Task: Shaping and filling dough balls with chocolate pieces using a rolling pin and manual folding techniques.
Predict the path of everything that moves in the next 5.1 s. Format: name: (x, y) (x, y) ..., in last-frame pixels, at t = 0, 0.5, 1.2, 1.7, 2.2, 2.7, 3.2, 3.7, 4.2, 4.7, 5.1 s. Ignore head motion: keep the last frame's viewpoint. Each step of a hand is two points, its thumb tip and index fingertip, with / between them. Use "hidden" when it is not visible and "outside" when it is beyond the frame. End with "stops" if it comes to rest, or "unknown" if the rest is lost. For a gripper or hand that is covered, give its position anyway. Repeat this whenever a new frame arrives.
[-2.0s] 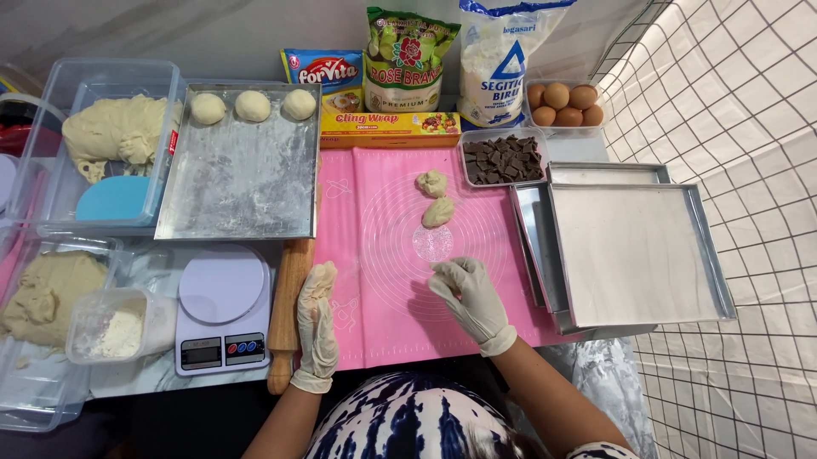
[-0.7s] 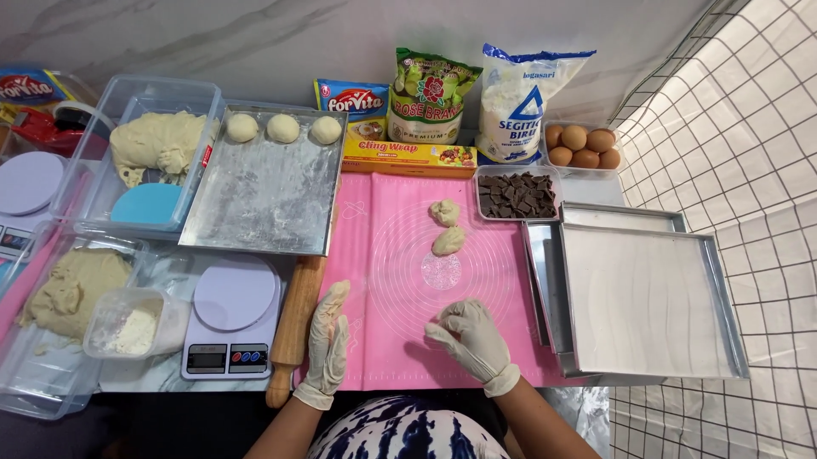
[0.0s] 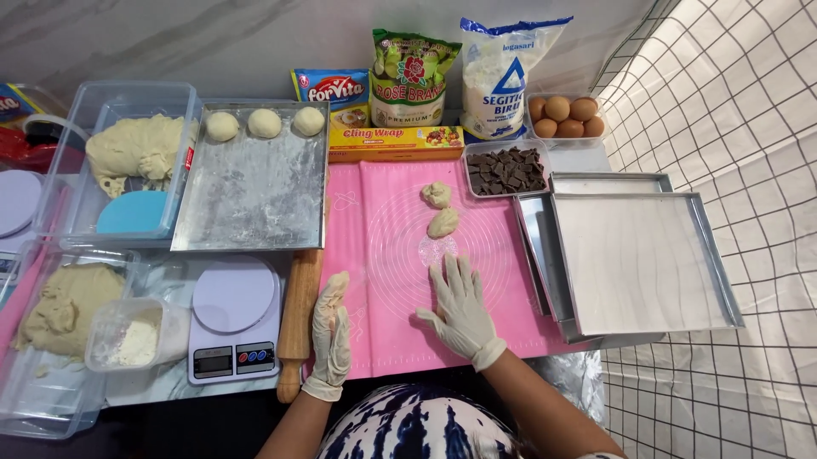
small dough piece: (446, 319) (443, 325) (441, 303) (436, 297) (445, 314) (449, 316) (453, 320) (457, 323) (426, 281) hidden hidden
left hand: (341, 306)/(340, 276) (339, 308)/(336, 279) (337, 309)/(335, 279) (334, 310)/(334, 279) (335, 309)/(334, 280) (336, 309)/(334, 279) (336, 310)/(334, 279) (334, 310)/(332, 280) (315, 299)/(330, 274) (331, 310)/(330, 279) (332, 311)/(331, 281)
right hand: (417, 309)/(431, 264) (454, 338)/(441, 328) (438, 299)/(438, 276) (434, 327)/(421, 307) (426, 327)/(437, 322) (416, 298)/(417, 260) (407, 316)/(418, 266) (450, 334)/(443, 320) (431, 287)/(432, 280) (399, 329)/(385, 307) (407, 299)/(404, 264)

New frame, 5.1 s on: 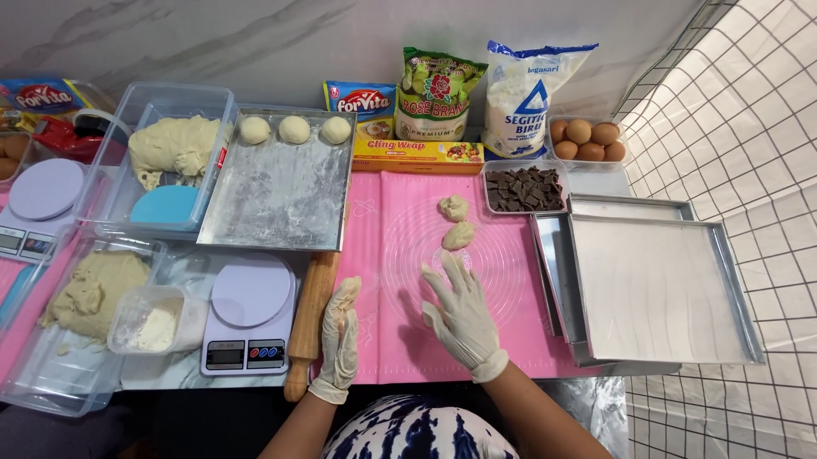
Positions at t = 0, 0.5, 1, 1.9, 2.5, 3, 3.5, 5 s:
small dough piece: hidden hidden (471, 337) (476, 340) (480, 342) (448, 303) hidden hidden
left hand: (347, 312)/(348, 283) (350, 311)/(348, 282) (350, 311)/(349, 283) (347, 312)/(347, 283) (351, 311)/(349, 283) (338, 308)/(345, 281) (352, 310)/(350, 282) (327, 302)/(346, 276)
right hand: (421, 306)/(420, 271) (411, 327)/(404, 295) (468, 351)/(451, 331) (419, 317)/(417, 279) (468, 349)/(470, 347) (437, 314)/(436, 293) (413, 314)/(421, 271) (404, 295)/(409, 255)

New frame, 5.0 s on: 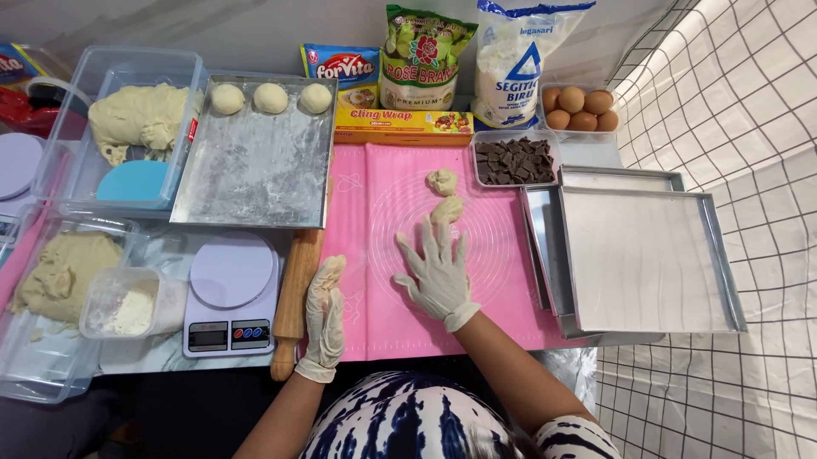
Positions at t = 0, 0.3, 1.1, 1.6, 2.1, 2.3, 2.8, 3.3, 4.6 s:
small dough piece: hidden hidden hidden (436, 284) hidden hidden hidden (423, 300) hidden
left hand: (313, 283)/(331, 256) (319, 281)/(337, 257) (313, 278)/(330, 255) (336, 292)/(333, 264) stops
right hand: (392, 274)/(397, 233) (416, 248)/(407, 217) (414, 301)/(410, 266) (432, 308)/(427, 285) (396, 285)/(395, 244) (398, 277)/(396, 239) (416, 311)/(405, 279) (417, 320)/(414, 294) (406, 304)/(414, 256)

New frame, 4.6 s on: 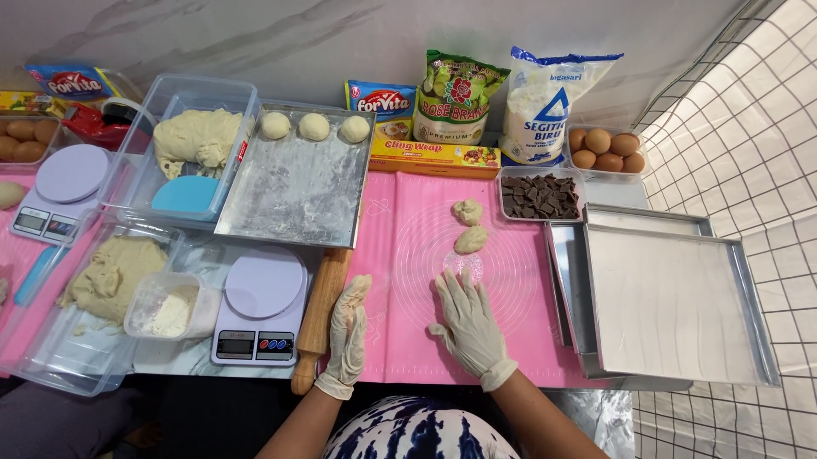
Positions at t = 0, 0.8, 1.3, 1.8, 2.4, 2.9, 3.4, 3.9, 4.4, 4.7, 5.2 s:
small dough piece: hidden (464, 309) (466, 309) hidden hidden (479, 330) (457, 298) (457, 311) (457, 324) (457, 305) (457, 308)
left hand: (359, 308)/(360, 280) (360, 308)/(359, 281) (337, 294)/(358, 274) (359, 307)/(358, 280) (359, 309)/(359, 282) (361, 309)/(359, 282) (338, 295)/(358, 274) (333, 287)/(354, 266) (359, 307)/(359, 280) (353, 305)/(358, 278) (340, 295)/(360, 274)
right hand: (426, 327)/(436, 280) (461, 328)/(449, 303) (440, 300)/(445, 274) (428, 293)/(431, 255) (459, 345)/(463, 305) (466, 345)/(462, 309) (455, 299)/(454, 276) (417, 315)/(425, 268) (457, 347)/(442, 328) (444, 326)/(442, 296) (425, 293)/(435, 251)

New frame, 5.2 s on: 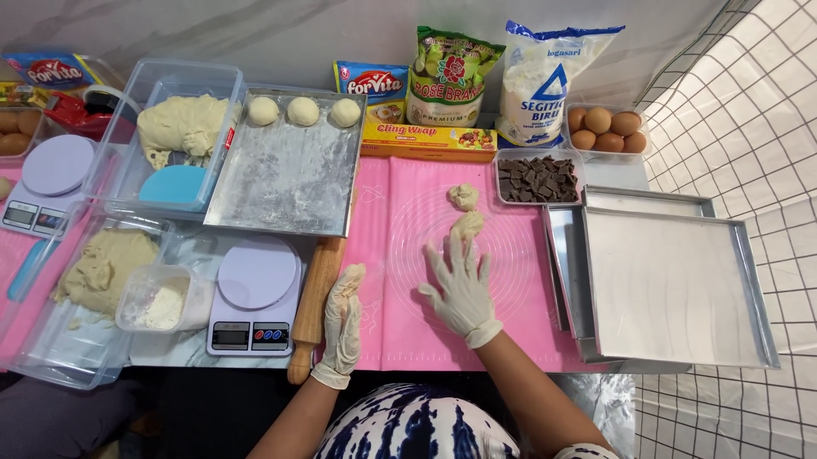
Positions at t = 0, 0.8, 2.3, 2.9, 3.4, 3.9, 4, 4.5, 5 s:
small dough piece: (453, 297) (453, 303) (490, 274) (426, 280) (416, 304) (404, 331) (403, 334) (399, 316) (468, 311)
left hand: (335, 286)/(354, 264) (328, 295)/(346, 268) (325, 286)/(350, 266) (370, 257)/(403, 236) (380, 299)/(393, 257) (381, 276)/(426, 270) (379, 291)/(414, 260) (357, 282)/(382, 261) (362, 308)/(371, 280)
right hand: (420, 283)/(430, 240) (447, 280)/(447, 248) (510, 242)/(490, 264) (415, 303)/(427, 243) (394, 332)/(376, 255) (442, 300)/(408, 242) (425, 314)/(402, 245) (398, 312)/(395, 305) (466, 280)/(459, 253)

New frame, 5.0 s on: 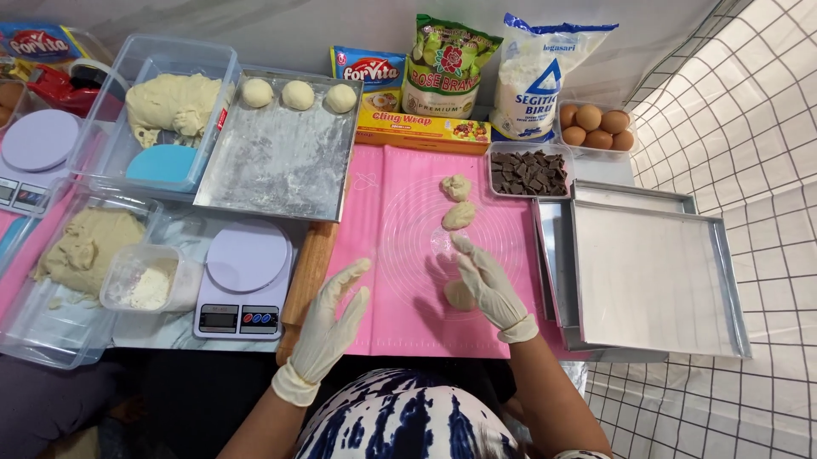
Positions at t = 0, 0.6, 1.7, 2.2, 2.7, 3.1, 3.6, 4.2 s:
wooden rolling pin: (309, 272) (310, 273) (321, 266) (358, 278) (403, 283) (424, 273) stops
small dough piece: (460, 295) (452, 288) (443, 277) (430, 283) (436, 287) stops
left hand: (356, 287)/(365, 261) (316, 346)/(290, 307) (302, 348)/(276, 306) (315, 371)/(304, 313) (320, 344)/(327, 286) (331, 300)/(353, 249) (339, 291)/(360, 244) (363, 285)/(357, 244)
right hand: (459, 265)/(452, 239) (431, 290)/(442, 257) (442, 279)/(447, 255) (431, 289)/(421, 282) (494, 264)/(513, 227) (517, 279)/(506, 257) (513, 283)/(504, 259) (503, 298)/(496, 254)

